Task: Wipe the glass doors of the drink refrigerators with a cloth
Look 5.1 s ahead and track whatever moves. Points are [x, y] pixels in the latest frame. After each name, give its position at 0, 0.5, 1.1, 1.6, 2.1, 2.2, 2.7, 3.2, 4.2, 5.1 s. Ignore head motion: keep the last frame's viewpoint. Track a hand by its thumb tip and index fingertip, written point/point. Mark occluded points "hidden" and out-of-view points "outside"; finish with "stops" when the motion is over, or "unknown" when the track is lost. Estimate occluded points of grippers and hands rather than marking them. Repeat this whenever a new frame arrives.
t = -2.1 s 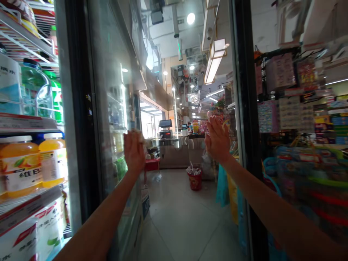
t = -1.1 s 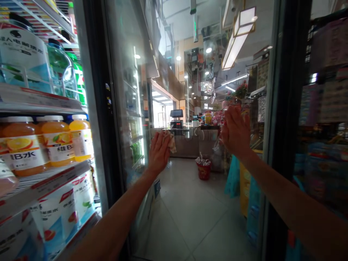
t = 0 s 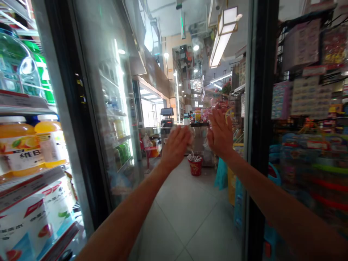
beige cleaning cloth: [184, 137] [190, 136] [119, 142] [122, 145] [174, 141] [170, 143] [207, 135] [197, 160] [234, 141] [179, 148]
left hand: [179, 141]/[184, 130] [185, 142]/[190, 129] [138, 146]/[130, 134] [131, 150]/[123, 140] unknown
right hand: [209, 130]/[207, 113] [215, 132]/[213, 116] [206, 143]/[205, 126] [200, 145]/[198, 130] [167, 152]/[160, 137] [160, 154]/[156, 141] [200, 147]/[196, 135] [204, 156]/[194, 146] [220, 161]/[217, 148] [179, 159]/[170, 151]

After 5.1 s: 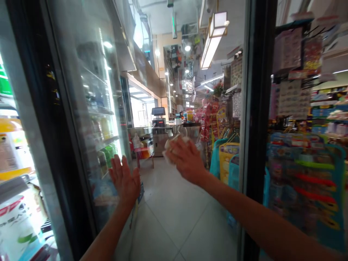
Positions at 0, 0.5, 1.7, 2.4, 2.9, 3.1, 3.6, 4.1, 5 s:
beige cleaning cloth: [176, 149] [161, 153] [152, 135] [152, 139] [157, 135] [140, 136] [94, 152] [118, 169] [157, 174]
left hand: [137, 168]/[122, 156] [136, 170]/[123, 158] [135, 186]/[127, 175] [164, 146]/[160, 130] [163, 140]/[157, 124] [147, 139]/[140, 125] [111, 150]/[97, 139] [126, 170]/[115, 159] [157, 175]/[156, 162]
right hand: [176, 161]/[165, 153] [160, 162]/[150, 154] [143, 156]/[135, 148] [158, 155]/[160, 133] [183, 133]/[179, 116] [185, 133]/[182, 115] [183, 133]/[181, 115] [183, 135]/[181, 117] [191, 152]/[186, 137]

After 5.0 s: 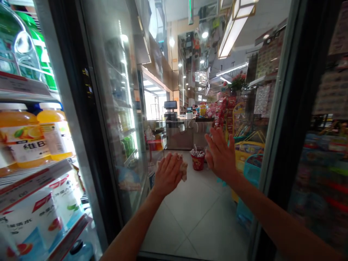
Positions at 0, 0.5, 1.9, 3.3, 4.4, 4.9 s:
beige cleaning cloth: [175, 168] [147, 145] [181, 141] [143, 143] [158, 152] [181, 144]
left hand: [174, 168]/[174, 157] [154, 147]/[145, 135] [178, 143]/[179, 128] [152, 148]/[143, 135] [162, 157]/[157, 143] [185, 147]/[185, 132]
right hand: [209, 150]/[206, 134] [213, 151]/[212, 135] [215, 151]/[214, 135] [215, 152]/[215, 135] [211, 152]/[210, 136] [214, 153]/[213, 137]

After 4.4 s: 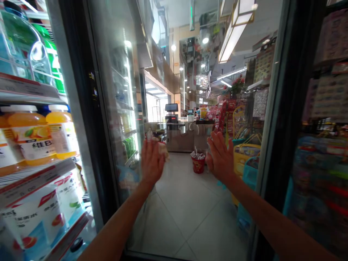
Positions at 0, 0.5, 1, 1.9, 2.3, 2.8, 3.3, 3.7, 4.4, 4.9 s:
beige cleaning cloth: [158, 152] [180, 144] [201, 136] [227, 160] [234, 179] [211, 182] [194, 151] [183, 157] [148, 164] [121, 173]
left hand: [162, 156]/[157, 143] [183, 147]/[184, 133] [197, 147]/[194, 128] [187, 183]/[183, 169] [186, 187]/[184, 173] [184, 187]/[182, 173] [172, 180]/[166, 166] [162, 181]/[153, 168] [126, 185]/[119, 172] [110, 182]/[101, 170]
right hand: [209, 153]/[208, 137] [211, 153]/[210, 137] [202, 157]/[201, 139] [224, 176]/[215, 166] [234, 190]/[222, 183] [213, 188]/[201, 183] [193, 174]/[183, 164] [181, 175]/[171, 163] [151, 182]/[139, 174] [120, 183]/[112, 178]

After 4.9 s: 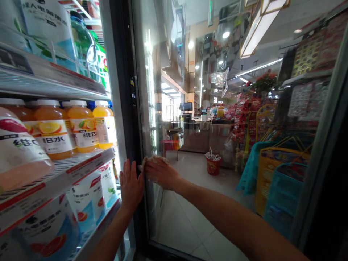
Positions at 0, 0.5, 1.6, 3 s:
beige cleaning cloth: [151, 165] [148, 111] [292, 69] [271, 87]
left hand: [142, 173]/[135, 160] [147, 144]/[140, 131] [191, 106]/[181, 90] [207, 119]/[202, 100]
right hand: [151, 174]/[143, 168] [148, 125]/[140, 117] [261, 93]/[265, 72] [247, 109]/[245, 91]

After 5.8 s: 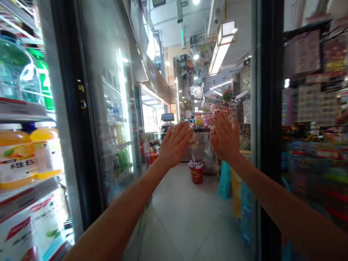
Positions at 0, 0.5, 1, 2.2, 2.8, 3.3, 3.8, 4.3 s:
beige cleaning cloth: [187, 137] [139, 135] hidden [117, 162] [173, 164] [170, 125] [215, 123] [204, 191]
left hand: [179, 140]/[184, 128] [157, 145]/[159, 131] unknown
right hand: [210, 133]/[207, 118] [208, 134]/[205, 120] [208, 135]/[205, 120] [198, 157]/[194, 144] [201, 158]/[198, 143] [231, 154]/[234, 136] [259, 161]/[261, 141] [225, 171]/[223, 155]

